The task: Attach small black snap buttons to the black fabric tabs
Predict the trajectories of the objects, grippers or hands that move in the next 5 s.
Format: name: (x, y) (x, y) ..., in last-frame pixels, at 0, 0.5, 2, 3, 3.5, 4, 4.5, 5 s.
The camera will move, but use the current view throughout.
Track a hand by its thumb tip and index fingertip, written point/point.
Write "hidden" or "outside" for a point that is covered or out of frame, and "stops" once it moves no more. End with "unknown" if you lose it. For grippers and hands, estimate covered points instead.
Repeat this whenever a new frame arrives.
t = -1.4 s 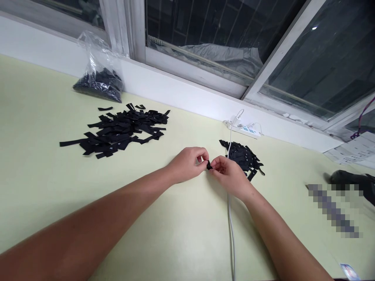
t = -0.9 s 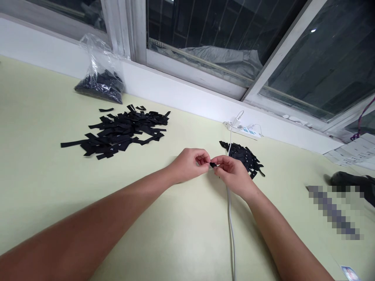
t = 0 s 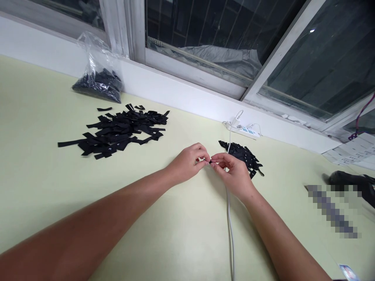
black fabric tab: (210, 162) (208, 161) (209, 161) (208, 152) (208, 153) (212, 164) (216, 167) (219, 169)
left hand: (207, 161)/(210, 164) (208, 163)/(215, 158) (207, 162)/(210, 164) (198, 148)/(199, 151) (199, 150)/(200, 153) (206, 159)/(206, 163) (210, 161)/(211, 165) (214, 164)/(215, 168)
right hand: (213, 165)/(211, 160) (216, 166)/(213, 157) (215, 166)/(215, 160) (208, 161)/(209, 164) (213, 164)/(211, 167) (222, 154)/(225, 155) (213, 160)/(215, 160) (218, 163)/(216, 163)

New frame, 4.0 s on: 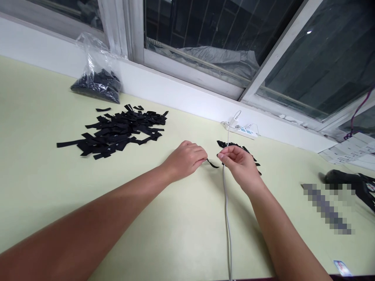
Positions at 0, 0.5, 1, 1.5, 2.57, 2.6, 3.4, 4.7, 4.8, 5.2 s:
black fabric tab: (211, 164) (214, 167) (217, 168) (222, 171) (237, 154) (237, 154) hidden hidden hidden hidden
black fabric tab: hidden hidden hidden hidden hidden hidden hidden (172, 133) (190, 139) (216, 155)
black fabric tab: hidden hidden hidden hidden hidden hidden hidden (170, 130) (188, 137) (204, 153)
left hand: (205, 158)/(205, 162) (209, 160)/(209, 164) (212, 164)/(214, 167) (215, 166)/(218, 168) (206, 158)/(207, 159) (206, 158)/(206, 159) (204, 155)/(190, 158) (171, 127)/(172, 129) (190, 135)/(189, 138) (211, 155)/(208, 157)
right hand: (220, 154)/(223, 154) (211, 160)/(214, 160) (216, 163)/(214, 162) (217, 165)/(215, 167) (235, 153)/(234, 154) (239, 152)/(238, 153) (248, 147)/(256, 156) (225, 154)/(236, 164) (224, 154)/(228, 161) (215, 157)/(213, 157)

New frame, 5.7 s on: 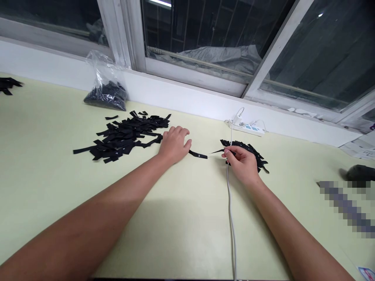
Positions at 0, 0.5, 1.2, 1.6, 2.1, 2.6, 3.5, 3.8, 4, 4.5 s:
black fabric tab: (221, 151) (221, 152) (222, 152) (217, 155) (217, 153) (215, 152) hidden hidden hidden (213, 153)
black fabric tab: (198, 155) (198, 155) (195, 146) (186, 146) stops
left hand: (192, 141)/(191, 137) (190, 147)/(191, 152) (188, 145)/(195, 146) (211, 158)/(214, 155) (211, 158)/(212, 161) (212, 158)/(213, 158) (210, 158)/(213, 157) (210, 158)/(213, 157) (210, 157)/(212, 156) (214, 155)/(213, 154)
right hand: (225, 151)/(224, 150) (224, 152)/(223, 151) (224, 153)/(222, 151) (219, 157)/(220, 155) (215, 158)/(213, 156) (214, 157)/(211, 155) (213, 158)/(207, 157) (213, 158)/(206, 156) (212, 158)/(206, 157) (215, 154)/(213, 154)

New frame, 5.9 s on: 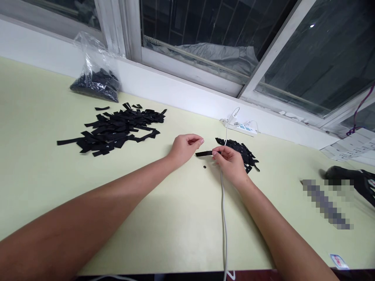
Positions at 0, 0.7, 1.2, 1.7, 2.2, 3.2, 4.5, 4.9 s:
black fabric tab: (207, 153) (215, 149) (211, 150) (213, 150) (213, 152) (212, 151) (213, 153) (215, 152)
left hand: (204, 141)/(204, 142) (210, 154)/(213, 156) (210, 153)/(210, 151) (209, 152)/(208, 156) (208, 152)/(208, 153) (210, 152)/(209, 156) stops
right hand: (213, 152)/(212, 152) (215, 151)/(215, 147) (213, 152)/(212, 149) (213, 153)/(215, 149) (213, 155)/(213, 150) (217, 156)/(215, 153) (219, 156)/(215, 155) (220, 153)/(217, 151)

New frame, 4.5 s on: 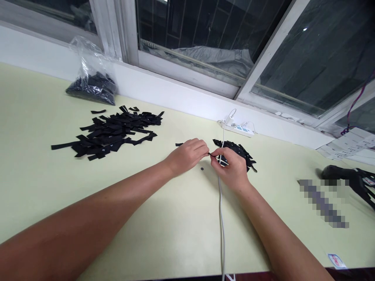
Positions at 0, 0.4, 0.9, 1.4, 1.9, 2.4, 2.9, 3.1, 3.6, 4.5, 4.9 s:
black fabric tab: (210, 155) (212, 154) (212, 156) (210, 156) (210, 157) (215, 162) (216, 162) (213, 160) (203, 155) (199, 147) (199, 147)
left hand: (207, 153)/(206, 157) (206, 154)/(209, 158) (208, 155)/(206, 156) (209, 157)/(209, 159) (209, 160)/(209, 160) (212, 159)/(210, 162) (214, 160)/(205, 165) (213, 154)/(206, 161) (211, 160)/(210, 160) (200, 148)/(200, 149) (201, 149)/(200, 149)
right hand: (216, 158)/(212, 157) (216, 155)/(214, 153) (213, 155)/(214, 153) (213, 157)/(215, 154) (211, 158)/(213, 155) (215, 160)/(212, 157) (214, 160)/(212, 159) (214, 159)/(213, 157) (210, 159)/(215, 154) (207, 164)/(205, 165) (205, 168)/(203, 172)

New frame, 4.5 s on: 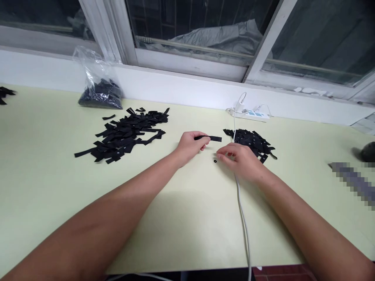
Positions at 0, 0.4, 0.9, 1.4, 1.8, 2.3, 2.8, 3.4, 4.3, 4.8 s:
black fabric tab: (209, 138) (209, 138) (210, 139) (211, 145) (211, 144) (212, 144) (211, 144) (212, 144) (254, 130) hidden
black fabric tab: (190, 138) (190, 138) (190, 138) (190, 138) (190, 138) (190, 138) (190, 138) (190, 138) (190, 138) (198, 137)
small black snap button: (215, 161) (216, 160) (218, 154) (220, 148) (221, 146) hidden hidden hidden hidden hidden
left hand: (210, 140)/(210, 140) (211, 141)/(210, 141) (211, 141)/(211, 141) (220, 149)/(219, 150) (221, 148)/(218, 149) (220, 148)/(219, 149) (219, 149)/(219, 150) (217, 148)/(219, 150) (194, 134)/(196, 130) (197, 139)/(199, 140)
right hand: (220, 155)/(217, 156) (218, 159)/(216, 163) (218, 159)/(216, 162) (221, 148)/(223, 147) (223, 147)/(225, 147) (221, 147)/(221, 145) (219, 147)/(218, 146) (220, 147)/(218, 147) (262, 134)/(263, 132) (257, 139)/(254, 133)

